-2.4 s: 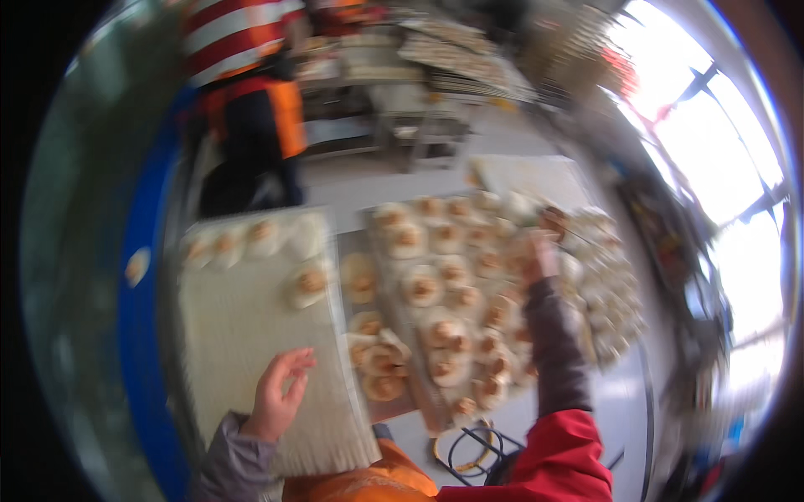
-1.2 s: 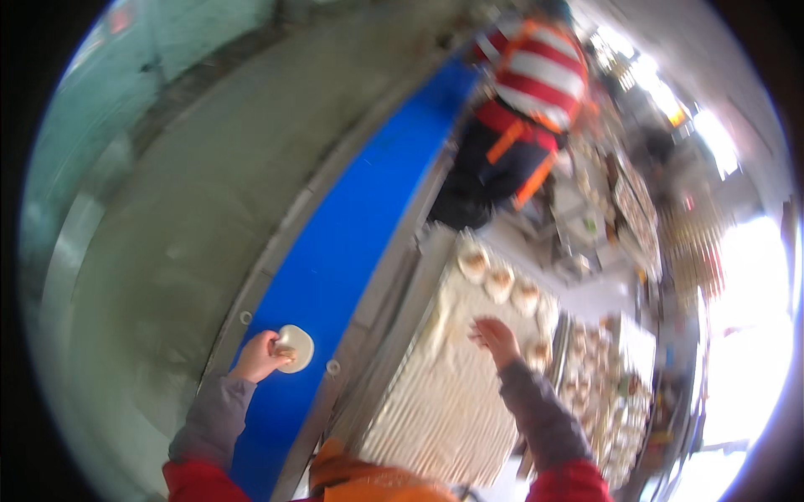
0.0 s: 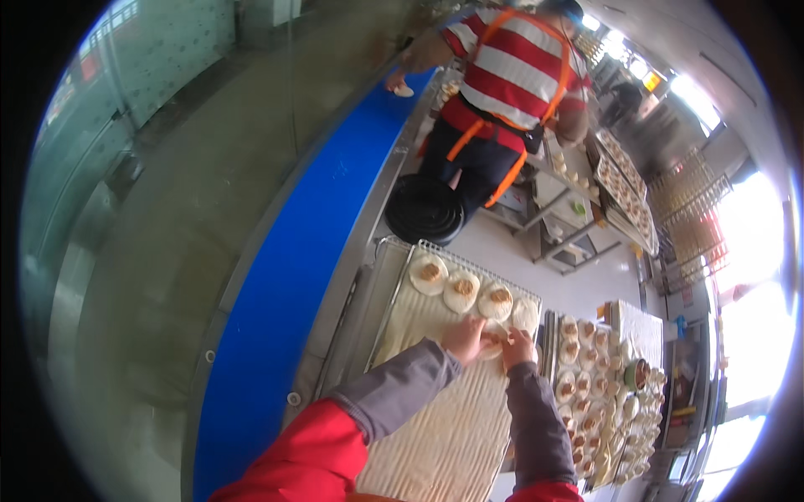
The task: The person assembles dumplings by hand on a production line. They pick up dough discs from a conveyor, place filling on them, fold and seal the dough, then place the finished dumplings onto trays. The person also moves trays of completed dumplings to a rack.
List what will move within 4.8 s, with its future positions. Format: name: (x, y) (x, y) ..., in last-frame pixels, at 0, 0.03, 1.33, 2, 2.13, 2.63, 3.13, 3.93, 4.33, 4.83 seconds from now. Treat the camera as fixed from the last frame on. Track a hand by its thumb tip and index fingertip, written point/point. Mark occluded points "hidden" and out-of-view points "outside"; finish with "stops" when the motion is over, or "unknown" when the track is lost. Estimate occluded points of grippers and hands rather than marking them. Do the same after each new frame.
lump of filling: hidden hidden hidden hidden hidden hidden hidden (528, 426) (538, 468) (514, 472)
left hand: (490, 339)/(484, 322) (485, 340)/(480, 324) (375, 427)/(377, 400) (372, 427)/(377, 401) (371, 427)/(376, 400) (356, 423)/(363, 397) (396, 437)/(411, 424) (530, 430)/(530, 428) (538, 470)/(537, 463) (516, 474)/(518, 463)
right hand: (504, 338)/(509, 328) (505, 339)/(510, 327) (444, 422)/(455, 400) (436, 421)/(446, 401) (437, 422)/(446, 402) (431, 421)/(439, 401) (527, 485)/(536, 476) (529, 478)/(542, 470) (544, 475)/(556, 462) (627, 421)/(629, 418)

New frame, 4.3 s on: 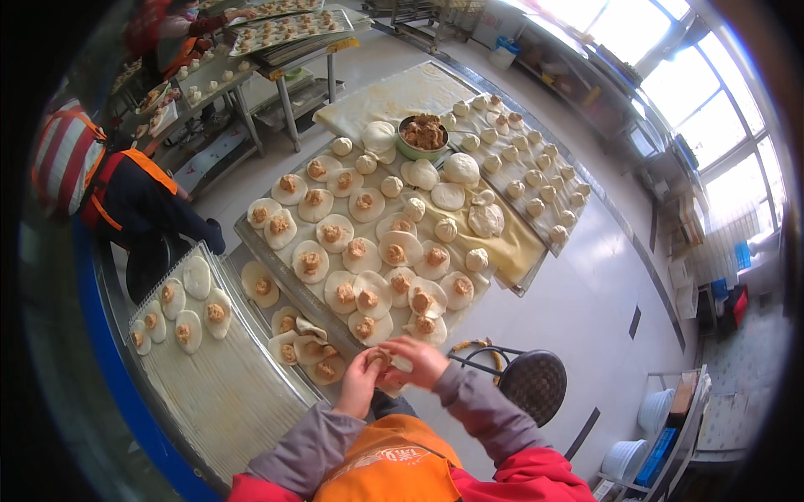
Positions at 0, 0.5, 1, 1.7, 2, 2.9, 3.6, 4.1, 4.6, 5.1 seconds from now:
lump of filling: (379, 359) (347, 392) (352, 387) (347, 397) (348, 398) (357, 398) (351, 398) (355, 394) (360, 350) (375, 391)
dough wrapper: (448, 196) (448, 196) (448, 196) (448, 196) (448, 196) (448, 196) (446, 197) (456, 189) (355, 327) (375, 390)
left hand: (382, 361)/(382, 350) (350, 394)/(346, 378) (352, 390)/(348, 375) (348, 405)/(344, 388) (350, 403)/(346, 388) (357, 403)/(353, 390) (352, 403)/(347, 388) (357, 399)/(353, 384) (369, 360)/(356, 337) (380, 393)/(367, 370)
right hand: (397, 359)/(391, 337) (487, 180)/(488, 174) (491, 216)/(496, 205) (459, 176)/(463, 164) (467, 164)/(470, 161) (476, 163)/(475, 164) (450, 208)/(453, 190) (456, 195)/(459, 184) (381, 320)/(370, 315) (394, 378)/(383, 377)

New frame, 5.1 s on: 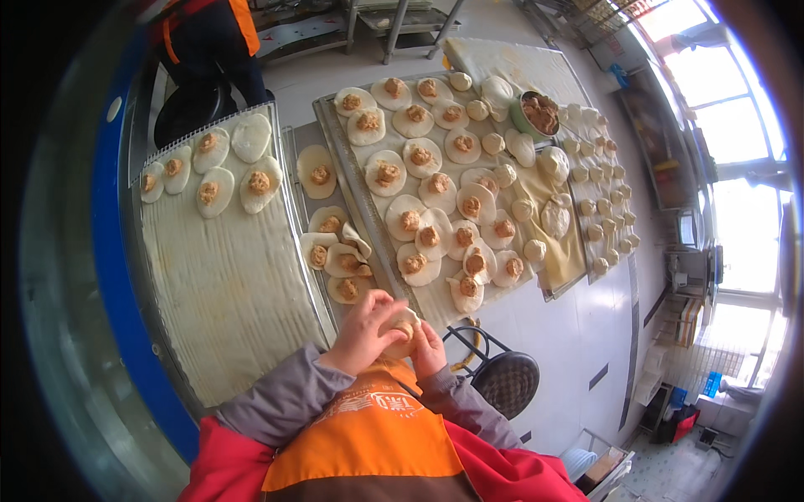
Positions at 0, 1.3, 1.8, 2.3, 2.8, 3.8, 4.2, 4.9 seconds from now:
lump of filling: (400, 333) hidden hidden hidden hidden (421, 301) (409, 333) (361, 374)
dough wrapper: (401, 331) hidden hidden hidden hidden (424, 300) (414, 334) (362, 378)
plain dough disc: (114, 109) (114, 109) (107, 286) (107, 361) (164, 236) (178, 216) stops
left hand: (402, 336)/(401, 308) (118, 242)/(116, 244) (139, 257)/(133, 260) (149, 339)/(142, 317) (179, 224)/(184, 214) (427, 308)/(413, 283) (423, 333)/(421, 317) (373, 379)/(365, 353)
right hand: (414, 325)/(402, 319) (459, 301)/(462, 289) (446, 303)/(444, 295) (396, 332)/(389, 327) (401, 339)/(396, 334) (427, 315)/(432, 311) (431, 326)/(426, 317) (375, 366)/(371, 353)

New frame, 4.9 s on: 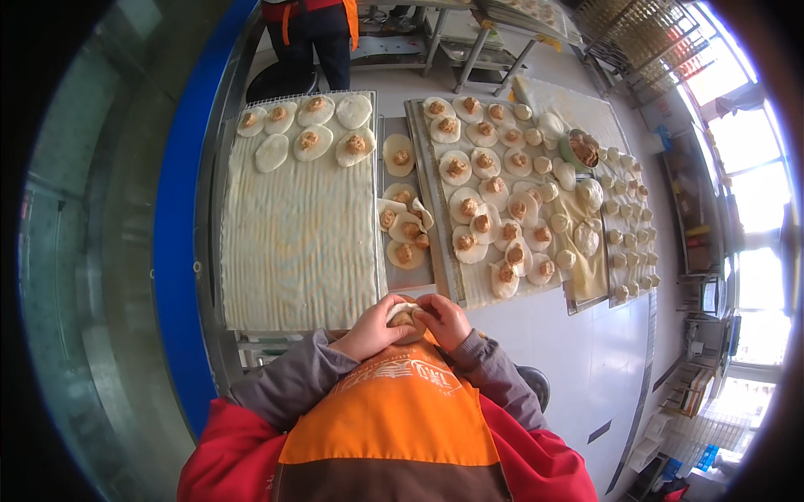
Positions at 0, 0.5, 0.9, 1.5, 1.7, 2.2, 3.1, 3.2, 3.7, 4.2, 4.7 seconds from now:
left hand: (413, 326)/(411, 302) (410, 328)/(417, 316) (412, 319)/(419, 306) (410, 322)/(421, 314) (414, 326)/(428, 317) (414, 322)/(426, 311) (408, 289)/(422, 302) (409, 291)/(423, 303) (408, 293)/(421, 306) (402, 292)/(416, 311) (408, 291)/(424, 316)
right hand: (417, 314)/(417, 302) (417, 323)/(418, 314) (424, 322)/(423, 311) (422, 329)/(423, 319) (423, 332)/(426, 320) (423, 327)/(423, 317) (421, 323)/(423, 315) (422, 323)/(423, 314) (421, 321)/(423, 315) (421, 317)/(421, 315) (424, 328)/(425, 321)

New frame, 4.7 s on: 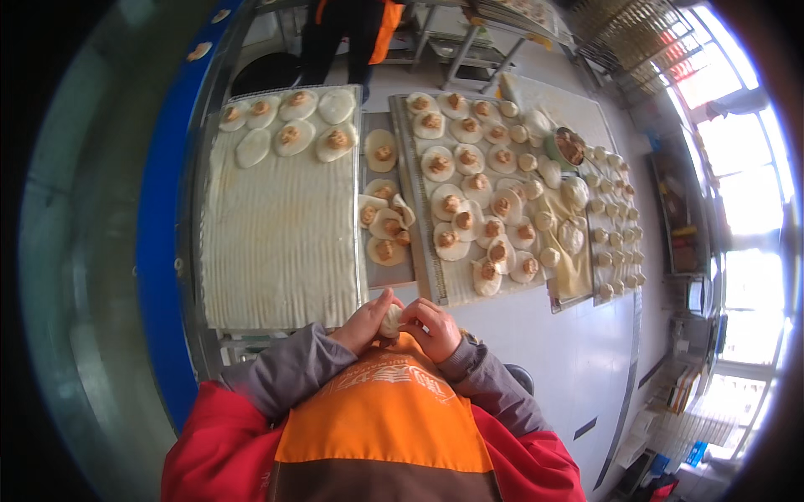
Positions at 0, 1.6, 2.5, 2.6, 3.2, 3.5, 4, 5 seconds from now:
dough disc with filling: (200, 51) (200, 51) (141, 274) (140, 277) (140, 344) (137, 362) (158, 373) (221, 217)
dough disc with filling: (221, 16) (221, 16) (221, 16) (221, 16) (134, 257) (121, 292) (141, 350) (211, 176)
left hand: (388, 289)/(404, 315) (159, 241)/(163, 236) (166, 278)/(157, 265) (167, 281)/(157, 268) (189, 359)/(177, 352) (176, 379)/(179, 370) (193, 370)/(176, 368) (223, 202)/(221, 186)
right hand: (404, 326)/(405, 319) (453, 236)/(448, 232) (169, 250)/(164, 242) (168, 246)/(165, 237) (162, 249)/(170, 229) (168, 294)/(164, 282) (188, 345)/(174, 332) (227, 182)/(224, 167)

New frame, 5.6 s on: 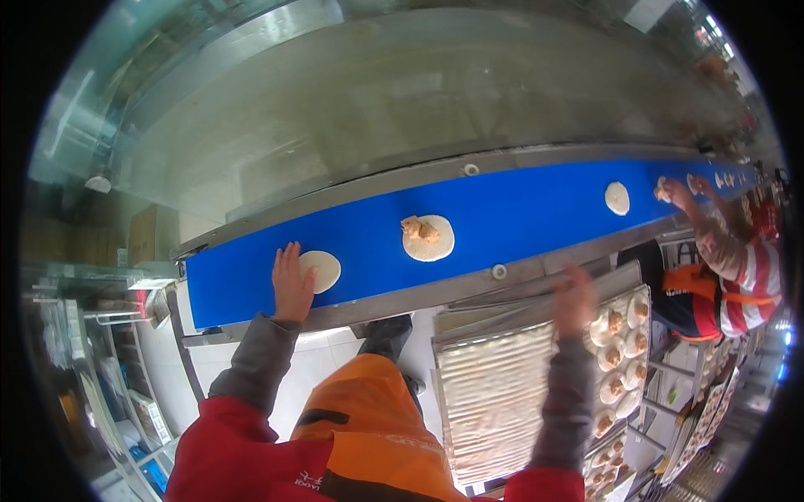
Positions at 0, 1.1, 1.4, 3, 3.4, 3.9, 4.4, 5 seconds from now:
plain dough disc: (319, 271) (326, 314) (494, 369) (525, 350) stops
dough disc with filling: (427, 237) (354, 345) (486, 395) (580, 367) stops
plain dough disc: (617, 197) (617, 197) (617, 197) (397, 329) (504, 406) (536, 391) (540, 385) (540, 385)
lump of filling: hidden (594, 216) (594, 216) hidden (506, 410) (526, 398) (542, 387) (542, 387)
dough disc with filling: hidden (704, 201) (704, 201) (704, 201) (704, 201) (704, 201) (704, 201) (632, 156)
left hand: (315, 273)/(305, 247) (330, 329)/(338, 307) (484, 387)/(495, 362) (378, 337)/(387, 327) (491, 404)/(497, 393) (542, 385)/(548, 377) (613, 209)/(610, 201) (581, 205)/(590, 193)
right hand: (558, 289)/(572, 268) (331, 335)/(340, 315) (482, 384)/(487, 369) (380, 354)/(389, 329) (486, 407)/(507, 391) (519, 391)/(524, 390) (514, 422)/(523, 409) (627, 265)/(627, 250)

